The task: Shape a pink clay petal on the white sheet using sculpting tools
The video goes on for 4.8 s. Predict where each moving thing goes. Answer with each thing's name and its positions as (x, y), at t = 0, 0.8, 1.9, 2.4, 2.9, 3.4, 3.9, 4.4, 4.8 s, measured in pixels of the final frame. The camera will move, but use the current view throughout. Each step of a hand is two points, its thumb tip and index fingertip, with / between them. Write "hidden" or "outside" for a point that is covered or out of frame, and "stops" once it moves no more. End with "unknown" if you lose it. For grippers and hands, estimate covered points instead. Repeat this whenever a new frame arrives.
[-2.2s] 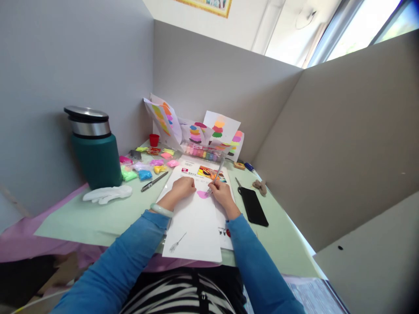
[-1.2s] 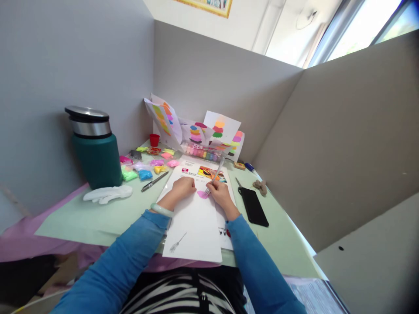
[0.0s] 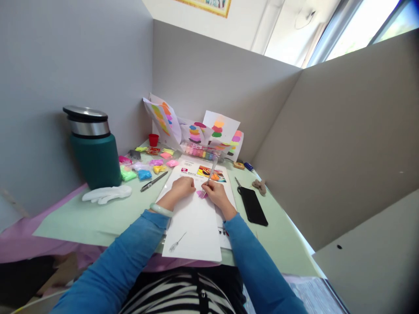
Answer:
right hand: (204, 186)/(203, 188) (210, 183)/(209, 185) (210, 183)/(209, 186) (212, 183)/(211, 187) (212, 183)/(212, 187) (210, 185)/(209, 187) (206, 186)/(205, 188) (206, 186)/(204, 188) (209, 185)/(207, 188)

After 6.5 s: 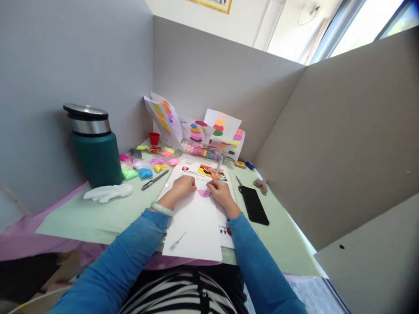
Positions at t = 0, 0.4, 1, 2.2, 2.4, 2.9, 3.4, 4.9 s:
right hand: (209, 185)/(208, 187) (210, 184)/(208, 187) (209, 184)/(208, 186) (213, 182)/(212, 185) (209, 184)/(208, 186) (213, 182)/(211, 185) (215, 181)/(214, 185) (217, 182)/(216, 184)

